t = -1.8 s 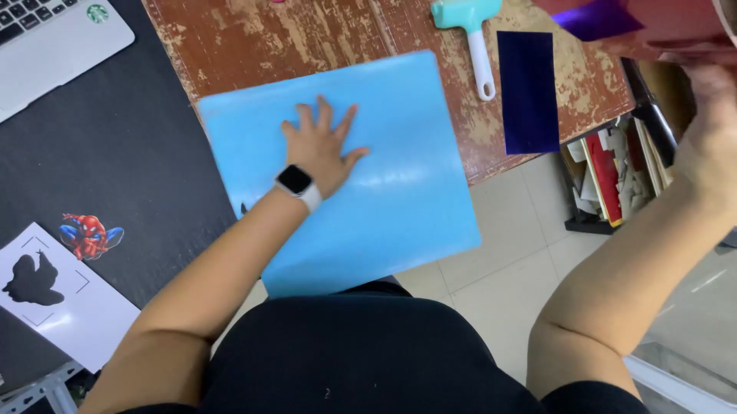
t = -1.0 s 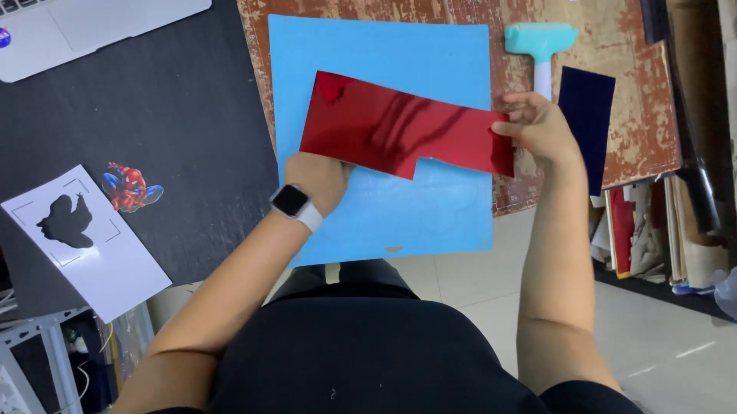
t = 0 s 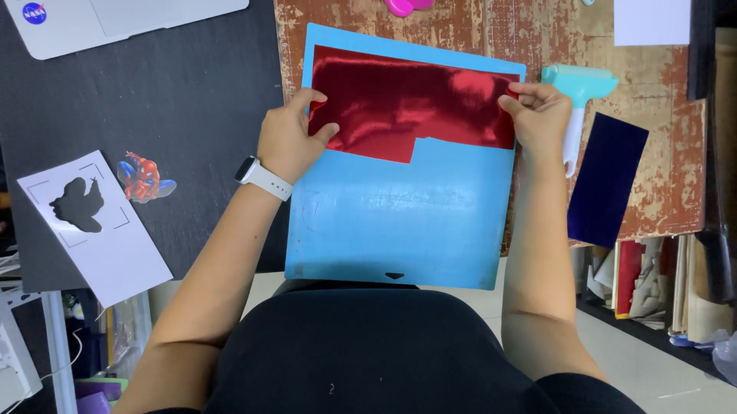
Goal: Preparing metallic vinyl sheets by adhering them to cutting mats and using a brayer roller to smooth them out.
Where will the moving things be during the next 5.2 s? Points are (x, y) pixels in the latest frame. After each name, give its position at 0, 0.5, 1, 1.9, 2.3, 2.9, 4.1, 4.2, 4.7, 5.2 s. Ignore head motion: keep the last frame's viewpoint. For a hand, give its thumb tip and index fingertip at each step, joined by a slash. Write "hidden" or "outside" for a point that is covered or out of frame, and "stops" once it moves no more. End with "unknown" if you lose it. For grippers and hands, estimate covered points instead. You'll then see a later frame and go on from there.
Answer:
light blue cutting mat: (403, 161) (403, 161) (403, 161) (403, 161) (403, 161) (403, 161) (399, 168) (393, 168) (384, 179) (388, 177)
red metallic vinyl sheet: (415, 103) (412, 107) (410, 105) (411, 107) (408, 104) (404, 107) (384, 129) stops
teal brayer roller with white handle: (577, 101) (577, 101) (577, 101) (577, 101) (534, 115) (491, 103) (320, 94) (295, 87) (310, 90) (387, 109)
left hand: (332, 129)/(324, 104) (331, 130)/(322, 105) (334, 125)/(323, 104) (393, 115)/(392, 72) (391, 115)/(392, 71) (377, 109)/(376, 67) (311, 147)/(287, 151) (308, 153)/(287, 155) (306, 149)/(284, 160) (305, 151)/(313, 131)
right hand: (502, 96)/(513, 84) (501, 98)/(511, 86) (496, 98)/(503, 88) (495, 120)/(524, 82) (541, 131)/(530, 100) (500, 109)/(478, 91) (352, 112)/(346, 109) (329, 102)/(321, 97) (359, 100)/(313, 69) (416, 116)/(381, 89)

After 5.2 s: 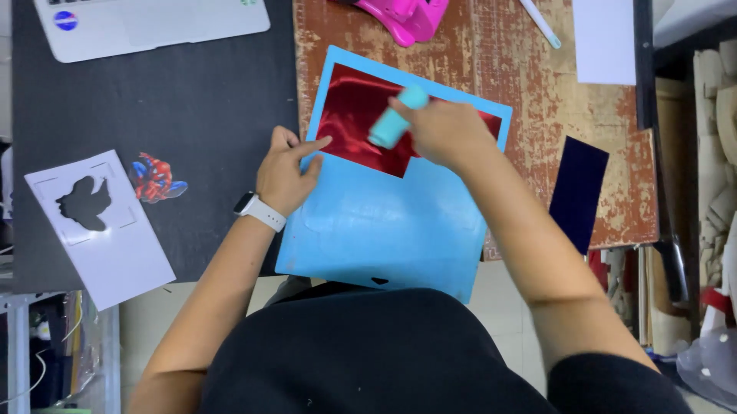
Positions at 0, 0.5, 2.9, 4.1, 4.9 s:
light blue cutting mat: (394, 182) (397, 181) (310, 187) outside outside
teal brayer roller with white handle: (401, 117) (478, 64) hidden hidden hidden
left hand: (320, 155)/(328, 137) (333, 154)/(331, 138) (243, 267)/(228, 238) outside outside
right hand: (422, 126)/(391, 103) (478, 92)/(487, 59) (512, 77)/(530, 78) outside outside

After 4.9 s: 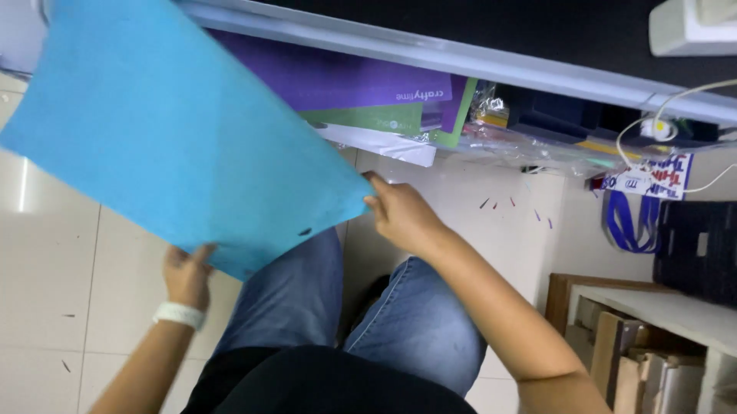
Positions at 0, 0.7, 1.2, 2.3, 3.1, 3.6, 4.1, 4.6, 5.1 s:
light blue cutting mat: (173, 144) (195, 158) (157, 194) (158, 155) (216, 112) (267, 74) (267, 81) (287, 78) (308, 63)
purple gridded cutting mat: (346, 78) (346, 78) (282, 74) (327, 91) (421, 100) (425, 101) (400, 120) (417, 100) (405, 95)
left hand: (218, 238)/(197, 220) (115, 171)/(114, 153) (69, 205)/(87, 185) (45, 153)/(27, 188) unknown
right hand: (366, 198)/(365, 173) (401, 140)/(396, 112) (301, 107)/(305, 54) (314, 170)/(310, 128) (439, 106)/(470, 85) (434, 107)/(456, 96) (445, 77)/(443, 90) (425, 81)/(406, 79) (371, 112)/(391, 75)

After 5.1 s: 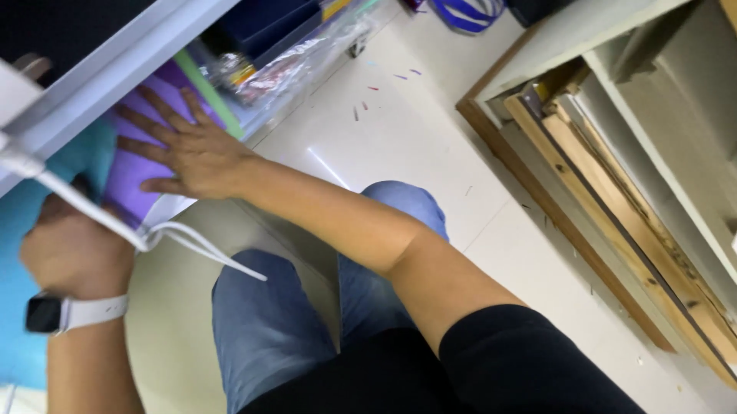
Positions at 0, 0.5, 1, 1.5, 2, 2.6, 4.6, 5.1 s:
light blue cutting mat: (35, 219) (10, 276) outside outside outside (16, 242) hidden hidden
purple gridded cutting mat: (150, 144) (144, 153) (148, 154) (137, 169) (151, 155) (327, 132) (404, 140) (402, 140)
left hand: (111, 197)/(92, 210) (113, 207)/(85, 193) (107, 204)/(78, 185) (62, 246)/(15, 193) (51, 233)/(1, 179) (108, 210)/(70, 167) unknown
right hand: (140, 191)/(115, 144) (136, 193)/(117, 145) (156, 156)/(163, 79) (187, 100)/(211, 94) (169, 62)/(183, 70) (439, 209)/(441, 172) (488, 270)/(489, 246) (485, 271)/(489, 245)

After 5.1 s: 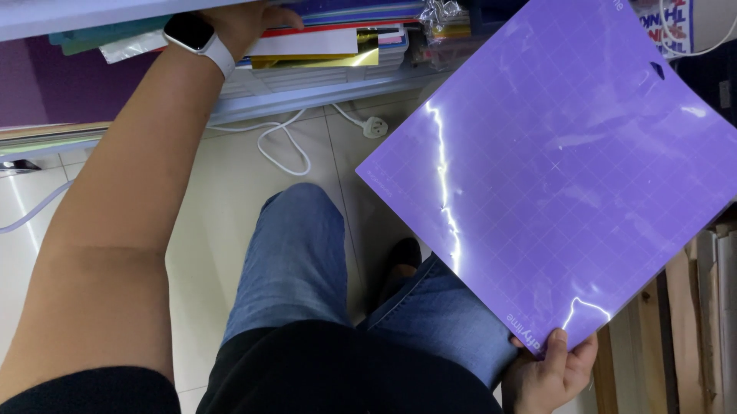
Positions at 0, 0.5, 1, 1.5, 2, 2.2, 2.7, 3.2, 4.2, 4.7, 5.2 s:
light blue cutting mat: hidden (160, 34) (152, 35) (273, 11) (268, 45) (268, 31) (268, 31) hidden hidden hidden hidden
purple gridded cutting mat: (555, 166) (555, 164) (564, 166) (534, 152) (457, 222) (495, 286) outside hidden hidden hidden hidden
right hand: (561, 331)/(577, 311) (561, 330)/(575, 308) (568, 323)/(577, 308) (545, 322)/(555, 304) (551, 413)/(546, 381) outside outside unknown

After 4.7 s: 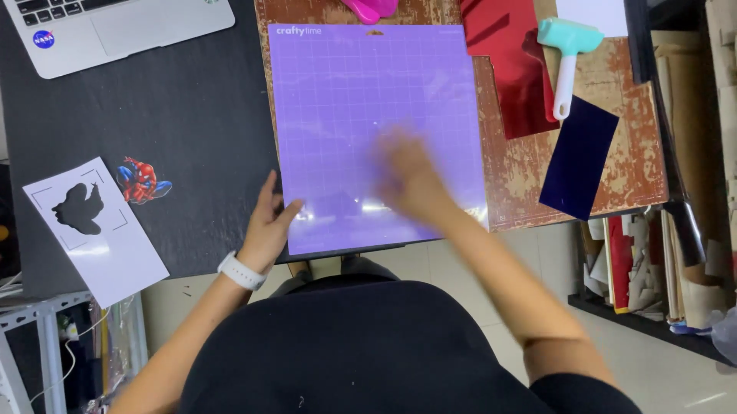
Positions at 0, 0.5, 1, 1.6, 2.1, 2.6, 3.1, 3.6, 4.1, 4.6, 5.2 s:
purple gridded cutting mat: (380, 136) (372, 135) (370, 132) (374, 141) (370, 139) (372, 137) (370, 136) (348, 155) (339, 144) (357, 135) (359, 133)
clear protective film: hidden hidden hidden hidden hidden (372, 135) (371, 135) (408, 134) (636, 61) (601, 64) (601, 64)
left hand: (297, 203)/(274, 174) (299, 231)/(303, 214) (312, 235)/(308, 228) (321, 234)/(319, 212) (288, 215)/(309, 214) (320, 239)/(319, 211) (313, 196)/(309, 186) (273, 221)/(269, 194) (273, 208)/(258, 180) (290, 194)/(264, 150) (316, 172)/(294, 130)
right hand: (375, 188)/(380, 152) (312, 272)/(303, 226) (305, 253)/(299, 209) (309, 253)/(312, 203) (305, 257)/(303, 208) (320, 229)/(324, 225) (323, 233)/(311, 208) (473, 79)/(464, 68) outside (699, 80)/outside (495, 218)/(499, 229)

